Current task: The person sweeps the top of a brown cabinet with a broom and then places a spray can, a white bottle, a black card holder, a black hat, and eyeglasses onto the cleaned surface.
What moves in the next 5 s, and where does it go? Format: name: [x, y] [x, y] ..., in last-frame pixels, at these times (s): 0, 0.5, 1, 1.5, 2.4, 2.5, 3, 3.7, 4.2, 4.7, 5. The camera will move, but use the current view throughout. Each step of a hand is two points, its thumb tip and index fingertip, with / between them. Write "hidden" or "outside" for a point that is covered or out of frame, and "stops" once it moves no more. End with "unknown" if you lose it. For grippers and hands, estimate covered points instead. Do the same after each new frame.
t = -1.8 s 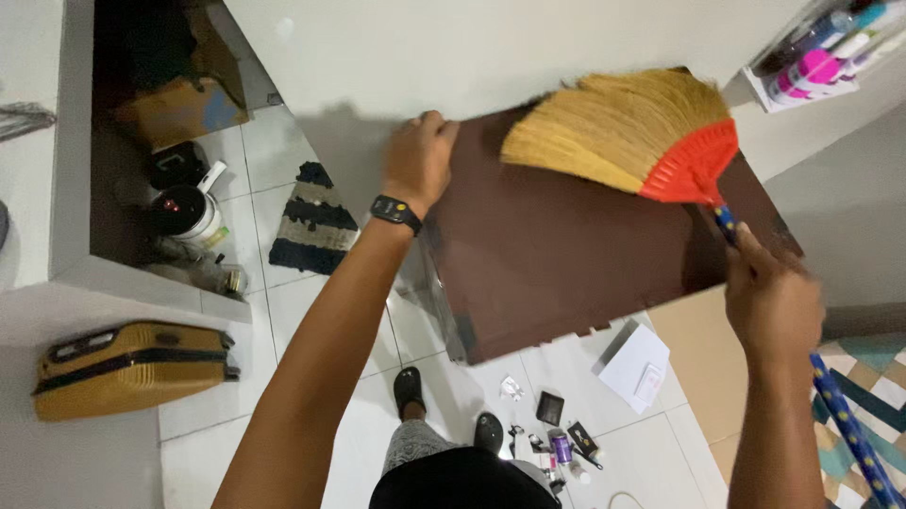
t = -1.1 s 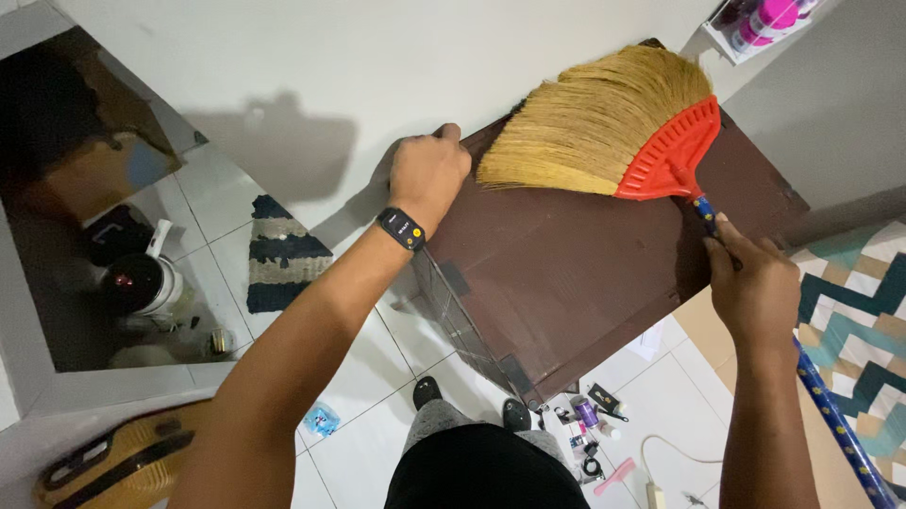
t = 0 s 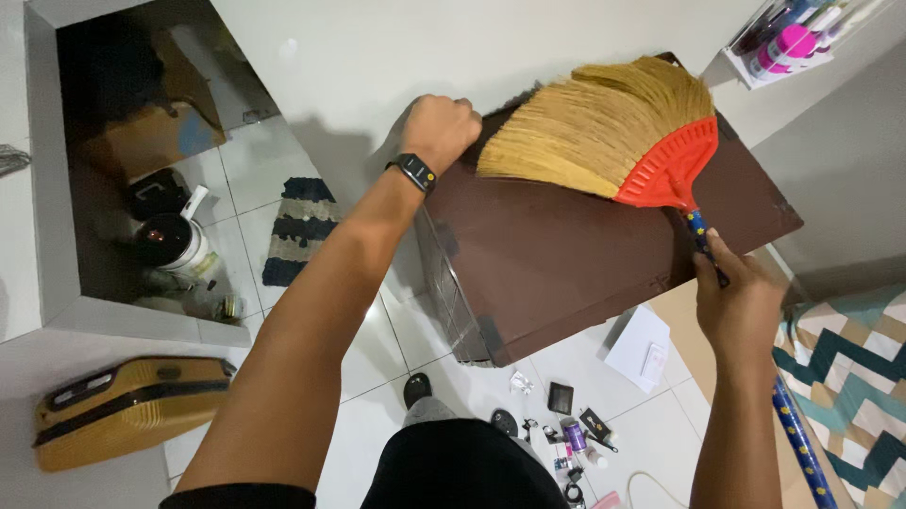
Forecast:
straw broom with red collar and blue handle: [672, 171] [671, 171] [699, 120] [453, 167] [583, 131] [461, 170] [502, 111] [399, 193] [479, 142] [369, 145] [487, 111]
left hand: [452, 126]/[454, 131] [451, 129]/[450, 128] [384, 194]/[397, 203] [412, 241]/[424, 244] [419, 215]/[419, 214] [420, 218]/[420, 214] [425, 220]/[423, 216] [426, 226]/[425, 222] [437, 221]/[435, 217] stops
right hand: [699, 257]/[711, 237] [697, 260]/[711, 235] [764, 171]/[781, 169] [548, 193]/[531, 169] [657, 154]/[666, 155] [530, 195]/[545, 187] [574, 134]/[585, 129] [482, 224]/[474, 201] [549, 161]/[545, 140] [450, 167]/[442, 146] [556, 144]/[551, 119]

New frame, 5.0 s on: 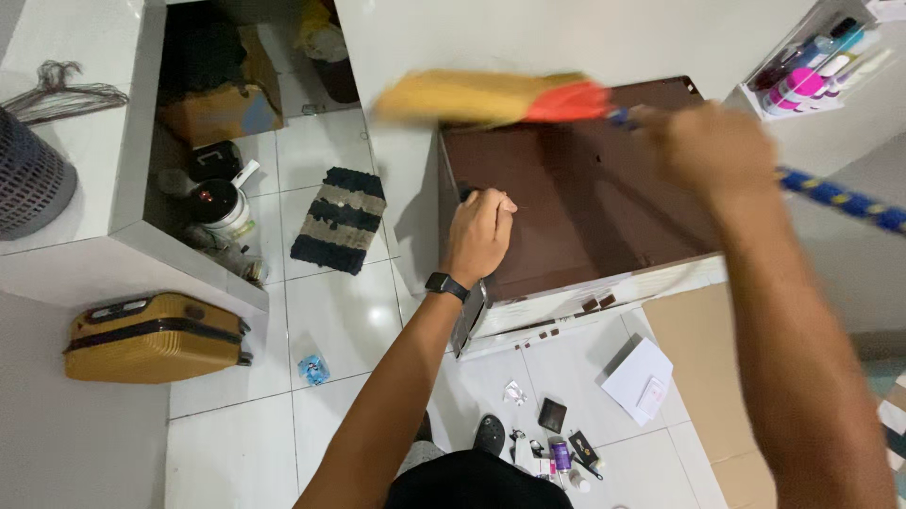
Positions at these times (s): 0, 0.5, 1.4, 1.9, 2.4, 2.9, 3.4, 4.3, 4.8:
straw broom with red collar and blue handle: [571, 102] [604, 181] [611, 197] [860, 185] [751, 161] [744, 182] [738, 202] [873, 308] [722, 284]
left hand: [506, 206]/[507, 205] [458, 248]/[468, 243] [430, 172]/[433, 176] [489, 160]/[492, 167] [616, 201]/[608, 206] [638, 194]/[631, 196] [573, 203]/[569, 205] [538, 158]/[539, 150] [567, 168]/[575, 150]
right hand: [642, 135]/[637, 112] [685, 223]/[671, 201] [700, 233]/[680, 220] outside [822, 224]/[819, 211] unknown

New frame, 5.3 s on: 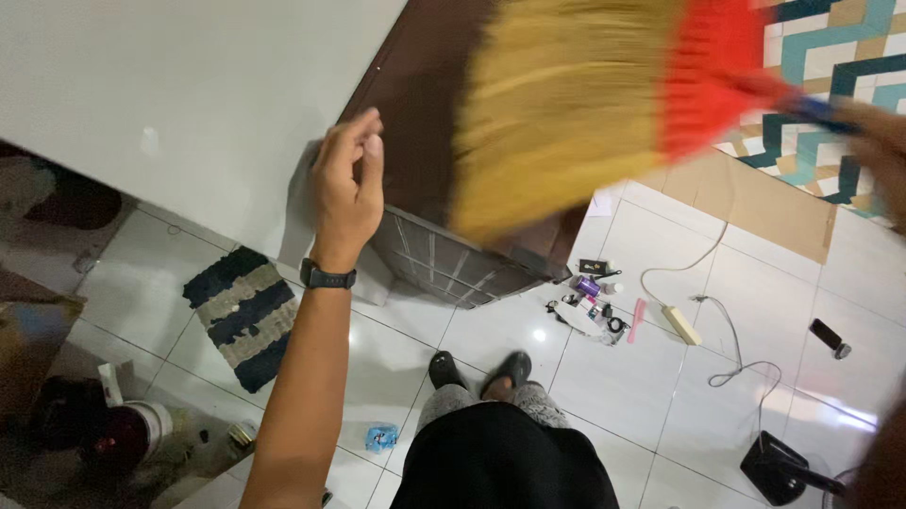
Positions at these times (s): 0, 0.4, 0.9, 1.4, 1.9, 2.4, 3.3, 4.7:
straw broom with red collar and blue handle: [582, 168] [562, 179] [642, 77] [756, 38] [753, 67] [726, 47] [495, 133] [511, 342]
left hand: [382, 147]/[382, 126] [369, 145]/[375, 136] [412, 141]/[409, 120] [424, 176]/[419, 151] [511, 191]/[500, 151] [529, 201]/[516, 156] [438, 152]/[429, 124] [594, 381]/[601, 366]

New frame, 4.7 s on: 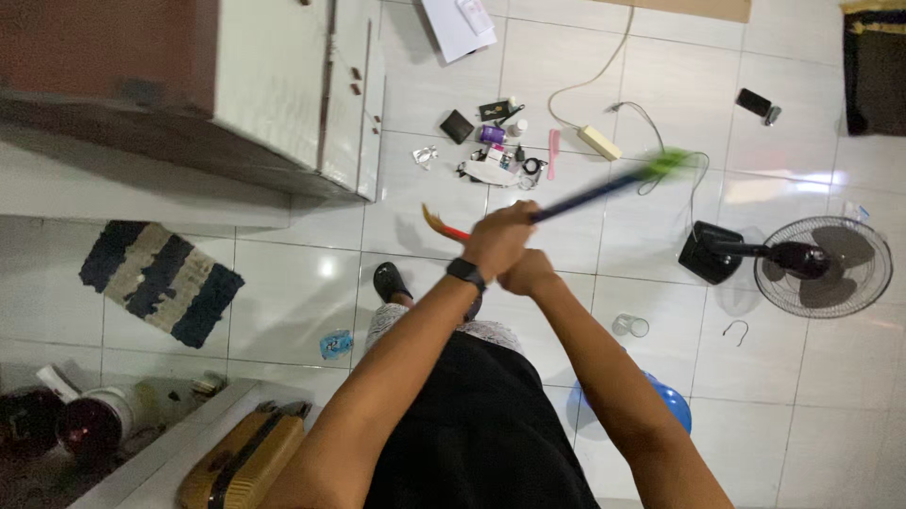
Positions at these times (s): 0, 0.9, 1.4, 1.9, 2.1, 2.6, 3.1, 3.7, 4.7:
straw broom with red collar and blue handle: [474, 238] [353, 258] [320, 245] [329, 242] stops
purple Stella spray can: [490, 134] [490, 134] [490, 134] [490, 134] [490, 134] [490, 134] [490, 134] [490, 134] [474, 148]
left hand: [532, 235]/[535, 217] [327, 258]/[329, 248] [284, 217]/[265, 207] [322, 232]/[310, 230] [342, 239]/[343, 242] [476, 146]/[470, 122] [439, 127]/[477, 137] [459, 169]/[453, 169] [459, 187]/[454, 171]
right hand: [502, 259]/[504, 247] [288, 273]/[297, 262] [319, 261]/[314, 235] [391, 238]/[393, 220] [438, 221]/[442, 207] [472, 137]/[454, 136] [473, 154]/[469, 129] [490, 202]/[491, 191] [482, 196]/[485, 189]

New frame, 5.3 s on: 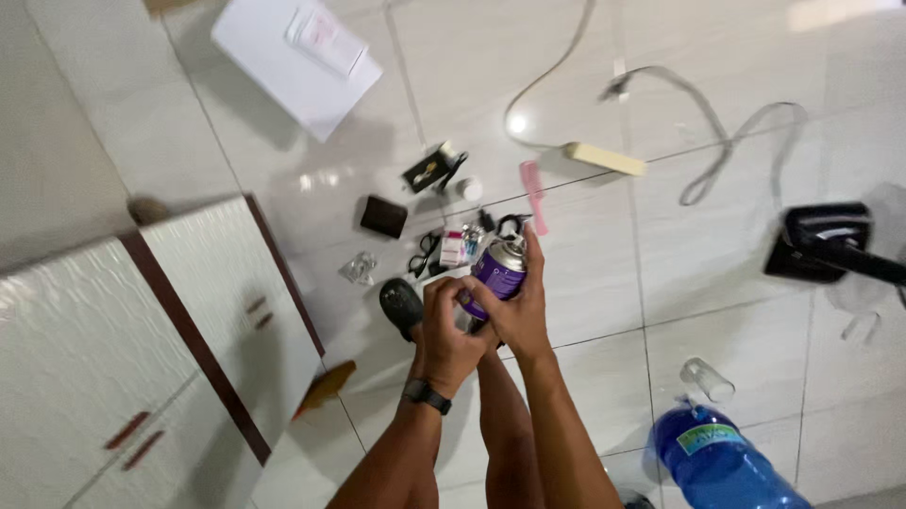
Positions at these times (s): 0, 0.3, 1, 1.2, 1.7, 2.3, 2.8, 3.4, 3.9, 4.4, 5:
purple Stella spray can: [495, 274] [755, 311] hidden hidden hidden hidden hidden hidden outside outside outside
left hand: [500, 319]/[469, 284] [672, 373]/[676, 284] unknown
right hand: [471, 287]/[528, 232] [683, 283]/[812, 216] unknown

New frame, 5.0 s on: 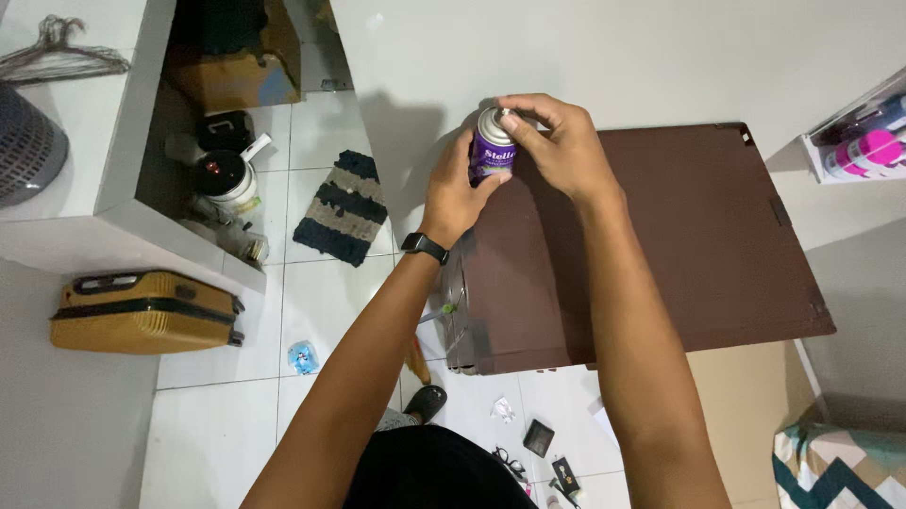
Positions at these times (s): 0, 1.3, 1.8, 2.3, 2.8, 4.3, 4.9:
purple Stella spray can: [494, 147] [509, 131] [506, 142] [509, 139] [515, 146] [455, 123] hidden
left hand: [507, 176]/[474, 126] [484, 182]/[473, 132] [489, 188]/[477, 145] [492, 181]/[480, 130] [493, 188]/[484, 133] [442, 331]/[438, 322] [585, 412]/[587, 394]
right hand: [505, 122]/[500, 103] [500, 171]/[525, 102] [498, 186]/[521, 114] [501, 184]/[525, 123] [503, 188]/[529, 124] [687, 321]/[730, 290] [663, 503]/[694, 497]

